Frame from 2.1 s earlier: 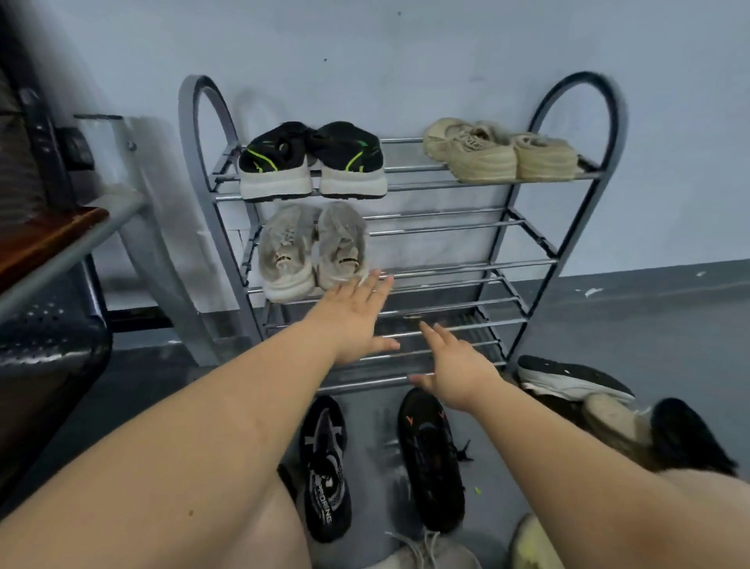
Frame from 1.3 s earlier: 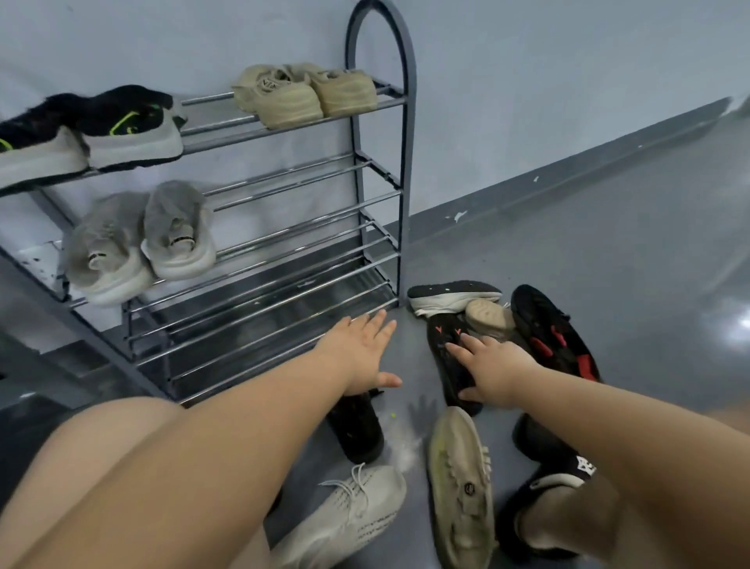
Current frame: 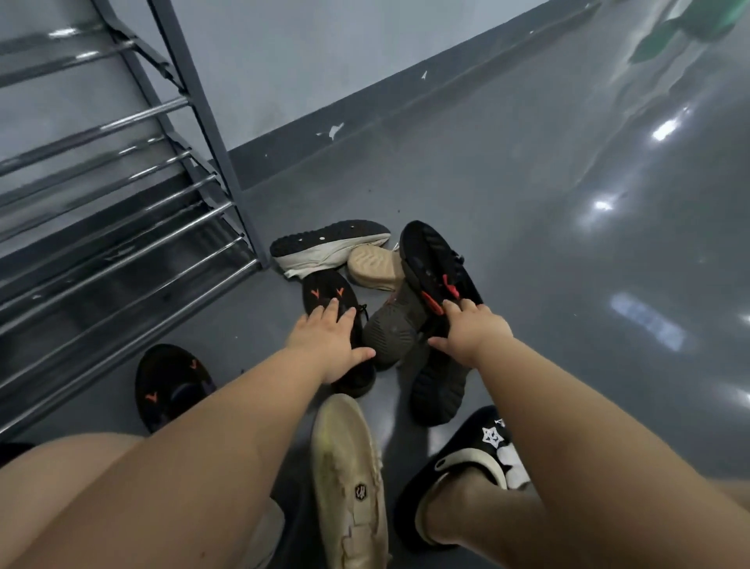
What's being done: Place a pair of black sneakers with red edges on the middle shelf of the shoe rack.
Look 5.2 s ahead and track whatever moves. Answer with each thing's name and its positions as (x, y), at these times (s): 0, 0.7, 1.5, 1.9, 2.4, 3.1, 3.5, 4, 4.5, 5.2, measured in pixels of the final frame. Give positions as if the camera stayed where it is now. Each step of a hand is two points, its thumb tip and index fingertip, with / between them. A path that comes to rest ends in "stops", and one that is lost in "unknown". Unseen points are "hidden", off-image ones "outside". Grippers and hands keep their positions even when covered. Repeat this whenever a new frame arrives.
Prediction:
black sneaker with red heel tab: (436, 270) (436, 271) (348, 314) (216, 300) (155, 429) (113, 472) (100, 460) (110, 454) stops
black sneaker with red heel tab: (393, 326) (393, 326) (393, 326) (393, 326) (393, 326) (393, 326) (393, 326) (393, 326) (393, 326) (413, 304)
black sneaker with orange logo: (172, 385) (172, 385) (172, 385) (172, 385) (172, 385) (172, 385) (165, 412) (181, 397) stops
left hand: (374, 345)/(353, 300) (392, 337)/(370, 316) (355, 283)/(358, 305) (187, 293)/(205, 310) (81, 462)/(109, 479) (52, 519)/(64, 509) (122, 483)/(105, 453) (286, 423)/(273, 383) (335, 353)/(327, 336) (376, 332)/(365, 329)
right hand: (429, 336)/(445, 297) (453, 326)/(455, 313) (347, 330)/(361, 328) (197, 334)/(224, 311) (148, 443)/(162, 440) (114, 488)/(133, 472) (160, 470)/(170, 436) (351, 394)/(357, 362) (382, 354)/(400, 328) (385, 346)/(422, 322)

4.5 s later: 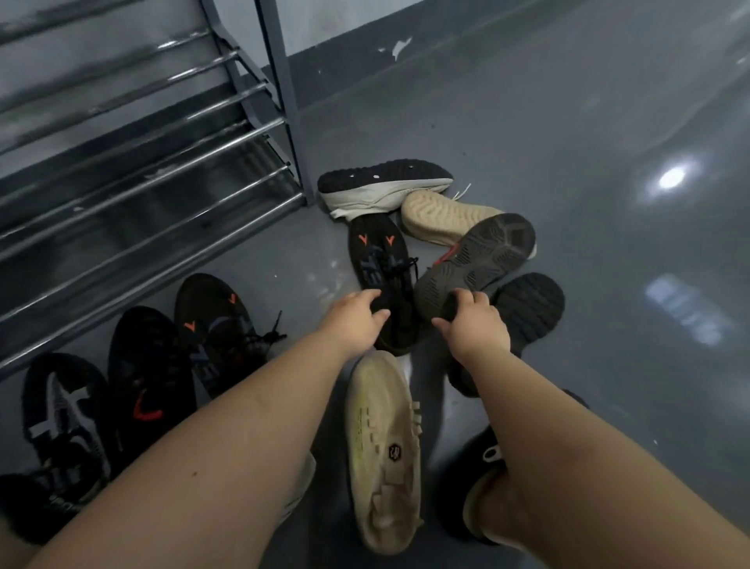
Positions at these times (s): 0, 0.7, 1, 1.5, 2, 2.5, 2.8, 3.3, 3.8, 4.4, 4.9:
black sneaker with red heel tab: (150, 378) (150, 378) (150, 378) (150, 378) (150, 378) (157, 401) (175, 394) (182, 390) (144, 401) (162, 287) (44, 106)
black sneaker with red heel tab: (475, 264) (474, 262) (461, 264) (291, 293) (155, 418) (191, 366) (219, 368) (222, 366) (198, 385) (224, 329) outside
left hand: (385, 307)/(375, 287) (430, 289)/(416, 285) (425, 265)/(405, 246) (258, 378)/(247, 320) (140, 451)/(167, 430) (127, 437)/(132, 425) (156, 455)/(153, 457) (185, 443)/(182, 433) (84, 500)/(113, 471) outside/(8, 460) outside
right hand: (436, 315)/(457, 288) (440, 306)/(483, 285) (425, 294)/(448, 290) (259, 282)/(254, 298) (179, 427)/(154, 442) (204, 409)/(218, 373) (234, 406)/(246, 374) (239, 397)/(246, 374) (214, 424)/(224, 397) (259, 376)/(235, 359) (19, 11)/(96, 32)

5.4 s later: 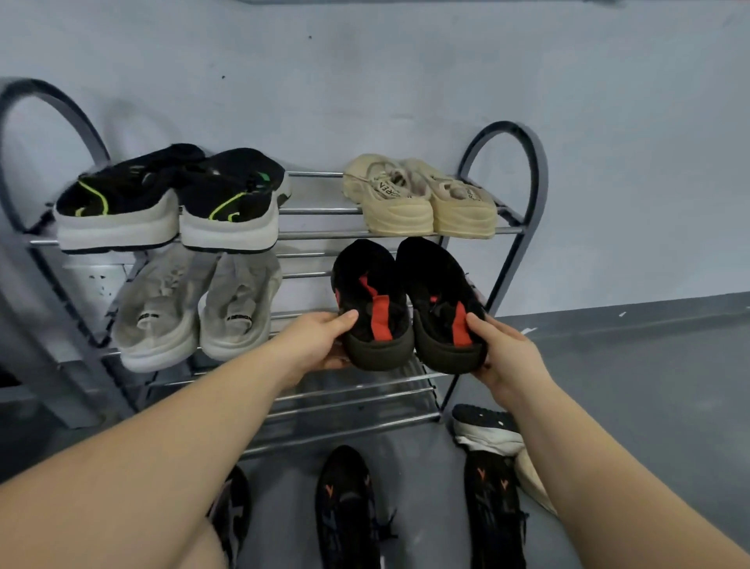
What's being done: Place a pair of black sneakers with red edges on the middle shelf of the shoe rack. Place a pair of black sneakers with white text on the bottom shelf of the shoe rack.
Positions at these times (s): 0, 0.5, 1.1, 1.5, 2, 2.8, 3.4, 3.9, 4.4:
black sneaker with red heel tab: (371, 304) (372, 299) (372, 297) (377, 278) stops
black sneaker with red heel tab: (441, 304) (433, 294) stops
left hand: (357, 312)/(366, 326) (366, 295)/(363, 302) (368, 298)/(354, 321) (387, 343)/(367, 297) (411, 536)/(425, 436) outside/(495, 543) outside outside outside
right hand: (466, 318)/(466, 309) (460, 299)/(456, 296) (467, 283)/(454, 314) (447, 334)/(473, 308) outside/(474, 474) outside outside outside outside

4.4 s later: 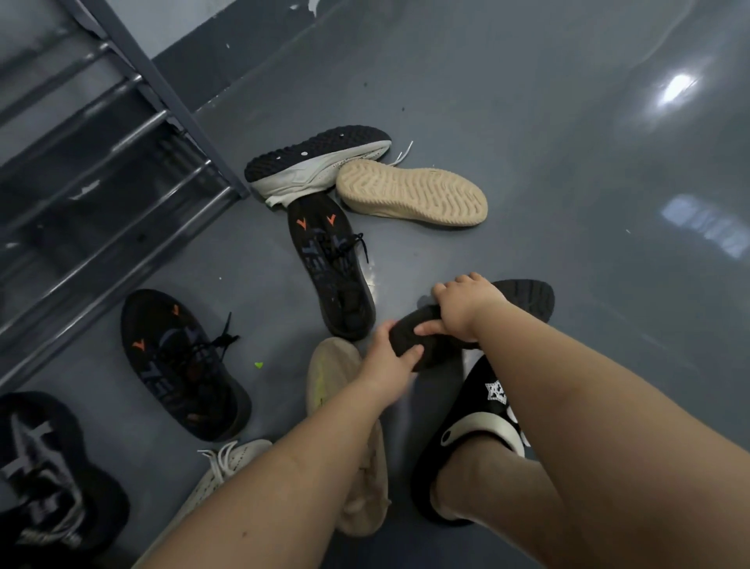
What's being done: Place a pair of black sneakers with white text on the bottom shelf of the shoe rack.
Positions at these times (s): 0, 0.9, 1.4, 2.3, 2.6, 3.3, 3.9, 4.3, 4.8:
black sneaker with white text: (53, 479) (53, 479) (53, 479) (53, 479) (53, 479) (49, 472) (29, 495) outside outside
black sneaker with white text: (471, 323) (40, 420) outside (98, 431) (74, 433) (128, 409) (114, 412) (74, 394) outside
left hand: (420, 348)/(397, 324) outside outside (37, 507)/(70, 481) outside/(27, 480) (59, 481)/(95, 490) (31, 531)/(59, 508) outside outside
right hand: (412, 326)/(438, 293) outside outside (14, 531)/(71, 456) (20, 523)/(66, 433) (101, 477)/(132, 403) (90, 472)/(135, 410) (51, 472)/(110, 400) outside

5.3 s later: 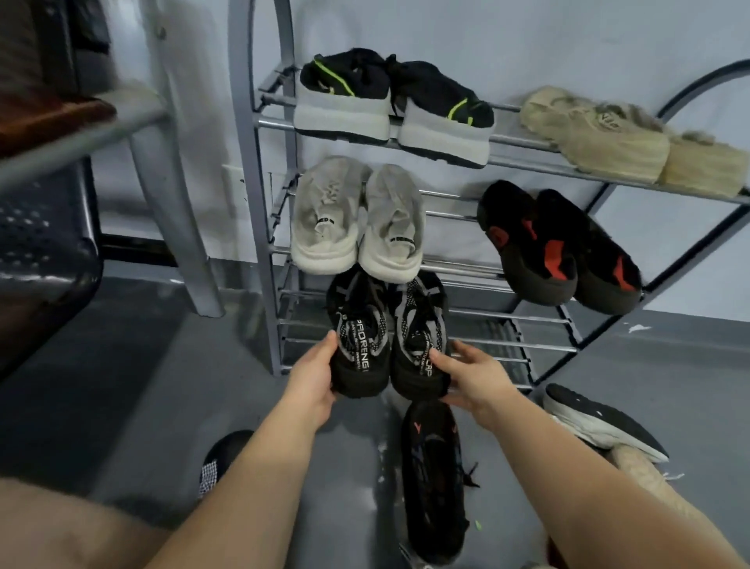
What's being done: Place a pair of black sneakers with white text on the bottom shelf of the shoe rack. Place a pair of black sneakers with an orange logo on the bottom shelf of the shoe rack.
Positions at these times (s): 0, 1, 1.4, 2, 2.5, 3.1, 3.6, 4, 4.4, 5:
black sneaker with white text: (359, 331) (321, 315) (325, 305) (328, 297) stops
black sneaker with white text: (420, 334) (376, 322) (377, 311) (375, 293) stops
black sneaker with orange logo: (432, 479) (432, 479) (432, 479) (432, 479) (432, 479) (432, 479) (432, 479) (432, 479) (432, 479) (420, 459)
black sneaker with orange logo: (579, 490) (579, 490) (579, 490) (579, 490) (579, 490) (579, 490) (579, 490) (582, 499) (581, 490) (502, 483)
left hand: (337, 333)/(349, 334) (332, 349)/(295, 329) (331, 323)/(304, 309) (329, 351)/(286, 321) (395, 514)/(389, 454) (490, 551)/(480, 487) (570, 553)/(548, 509) (580, 548)/(550, 516) (563, 501)/(551, 492) (463, 497)/(448, 469)
right hand: (428, 351)/(446, 340) (356, 355)/(381, 329) (366, 330)/(386, 307) (382, 354)/(407, 312) (488, 557)/(491, 471) outside/(573, 504) outside/(635, 551) outside/(603, 537) (602, 512)/(604, 520) (510, 515)/(514, 504)

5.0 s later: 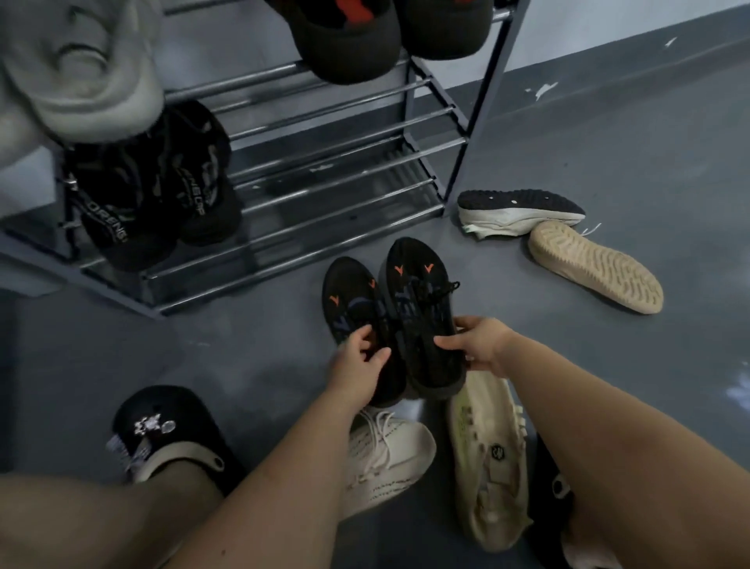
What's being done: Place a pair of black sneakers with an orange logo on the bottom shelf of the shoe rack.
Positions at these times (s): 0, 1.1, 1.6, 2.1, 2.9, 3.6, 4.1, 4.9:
black sneaker with orange logo: (360, 325) (360, 324) (344, 315) (353, 238) (345, 149) (358, 156) (345, 137) (345, 137)
black sneaker with orange logo: (423, 317) (416, 318) (422, 310) (457, 217) (416, 147) (419, 144) (417, 126) (417, 126)
left hand: (387, 348)/(370, 328) (360, 357)/(361, 349) (333, 360)/(345, 349) (345, 274)/(360, 272) (331, 155)/(329, 158) (347, 157)/(340, 167) (342, 158)/(294, 131) (324, 443)/(293, 384)
right hand: (433, 343)/(441, 328) (432, 340)/(429, 321) (435, 339)/(434, 316) (478, 240)/(466, 227) (425, 134)/(426, 137) (423, 129)/(425, 128) (428, 166)/(447, 120) (414, 424)/(422, 354)

